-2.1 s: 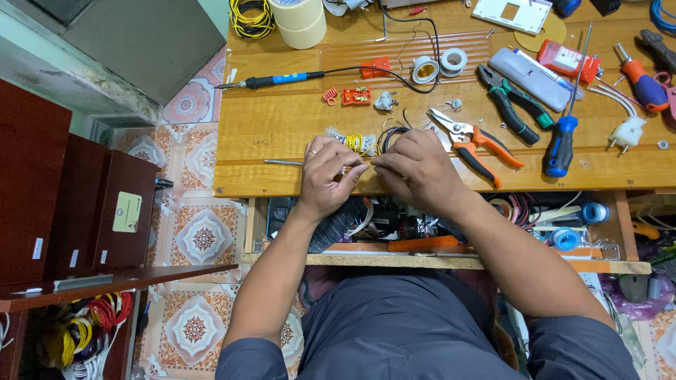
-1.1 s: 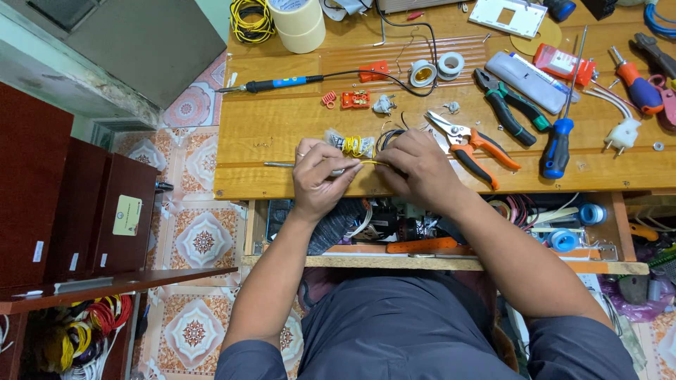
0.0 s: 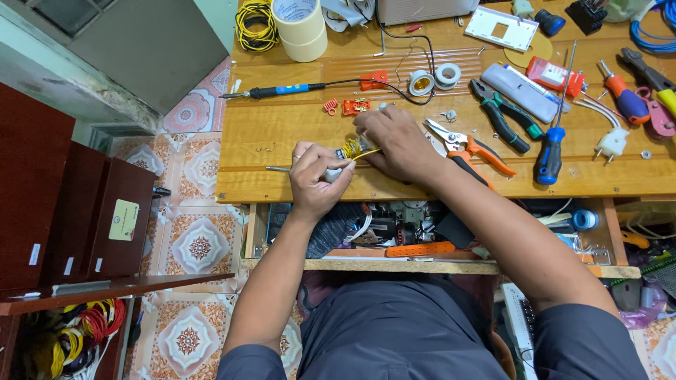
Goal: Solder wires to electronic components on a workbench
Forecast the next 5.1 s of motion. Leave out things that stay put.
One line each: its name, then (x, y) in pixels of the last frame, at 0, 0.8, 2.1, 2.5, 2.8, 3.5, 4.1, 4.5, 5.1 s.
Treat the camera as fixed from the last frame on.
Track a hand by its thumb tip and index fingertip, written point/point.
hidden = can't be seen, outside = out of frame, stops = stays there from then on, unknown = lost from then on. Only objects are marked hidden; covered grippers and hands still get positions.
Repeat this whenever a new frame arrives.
small yellow wire bundle with plastic bag: (354, 148) (370, 132) stops
right hand: (360, 153)/(362, 132) (386, 161)/(374, 125) (378, 164)/(377, 165) (376, 167)/(380, 165) (375, 167)/(379, 162) (383, 162)/(384, 158) (382, 162)/(381, 155) (374, 169)/(372, 151) (366, 172)/(365, 164)

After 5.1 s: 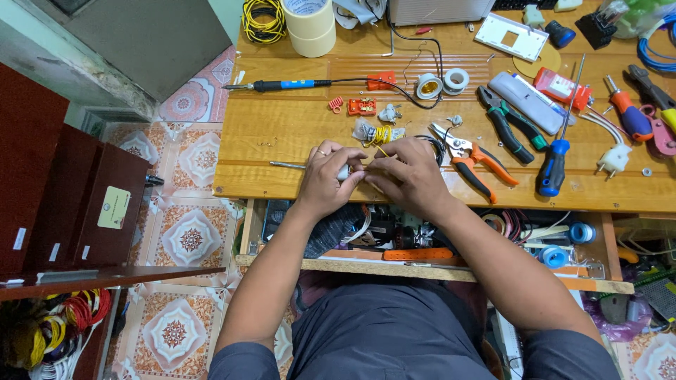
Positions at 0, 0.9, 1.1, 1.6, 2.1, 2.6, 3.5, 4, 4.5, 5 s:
right hand: (371, 174)/(371, 165) (379, 168)/(380, 166) (373, 177)/(374, 160) (374, 170)/(369, 168) (369, 170)/(372, 168) (371, 172)/(375, 161) (373, 165)/(373, 165) (372, 167)/(370, 166) (383, 167)/(383, 159) (389, 161)/(386, 163)

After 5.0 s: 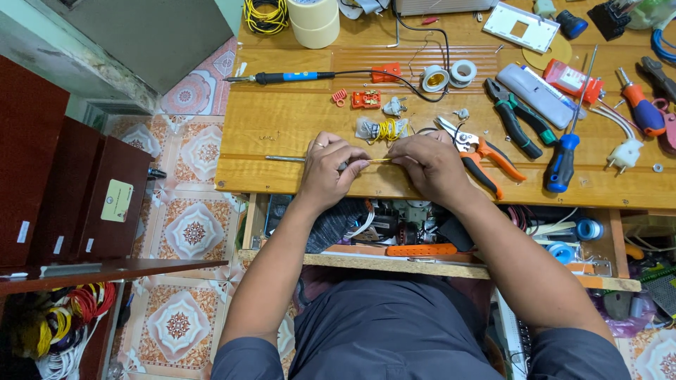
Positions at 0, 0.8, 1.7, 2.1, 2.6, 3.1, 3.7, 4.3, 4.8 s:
right hand: (393, 155)/(391, 157) (391, 155)/(391, 156) (384, 157)/(387, 155) (387, 160)/(390, 159) (374, 157)/(375, 159) (375, 158)/(373, 164) (371, 161)/(372, 160) (372, 161)/(376, 160) (373, 161)/(379, 159)

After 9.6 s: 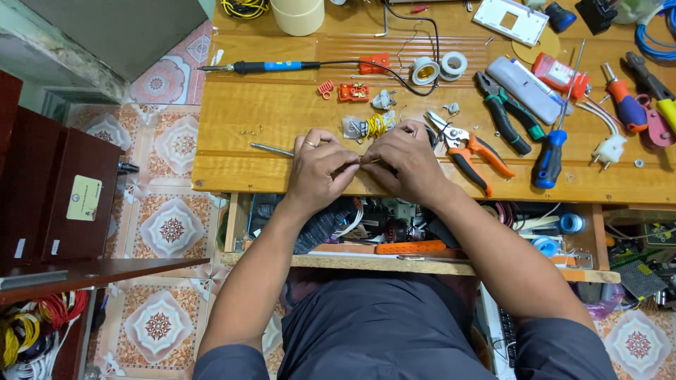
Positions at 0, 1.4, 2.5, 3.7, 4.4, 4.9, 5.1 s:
coiled black cable: (431, 136) (414, 131) (406, 129) hidden (403, 161) stops
right hand: (363, 163)/(369, 160) (365, 152)/(369, 159) (381, 148)/(382, 144) (374, 147)/(372, 151) (373, 151)/(372, 151) stops

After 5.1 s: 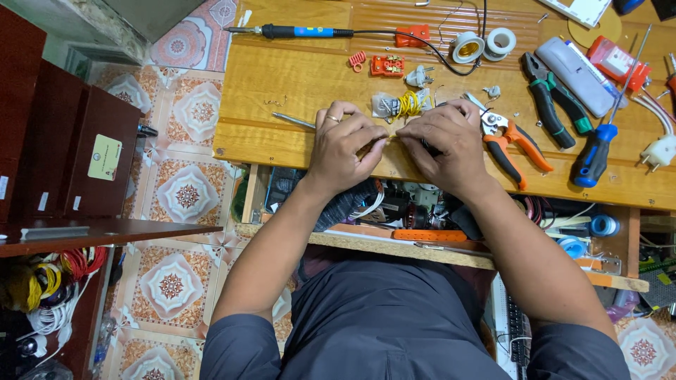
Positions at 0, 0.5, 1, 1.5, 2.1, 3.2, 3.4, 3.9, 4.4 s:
coiled black cable: (432, 148) (429, 151) (432, 150) (432, 144) (445, 135) stops
left hand: (385, 139)/(386, 135) (384, 140)/(385, 137) (384, 141)/(382, 134) (385, 140)/(384, 124) (381, 132)/(382, 115) (224, 175)/(218, 162) (265, 181)/(259, 166) (269, 180)/(265, 166) (273, 182)/(266, 169)
right hand: (402, 135)/(400, 134) (398, 145)/(401, 130) (404, 143)/(405, 126) (406, 135)/(407, 117) (423, 129)/(427, 110) (432, 96)/(430, 84) (358, 69)/(354, 52) (322, 35)/(328, 23) (517, 2)/outside

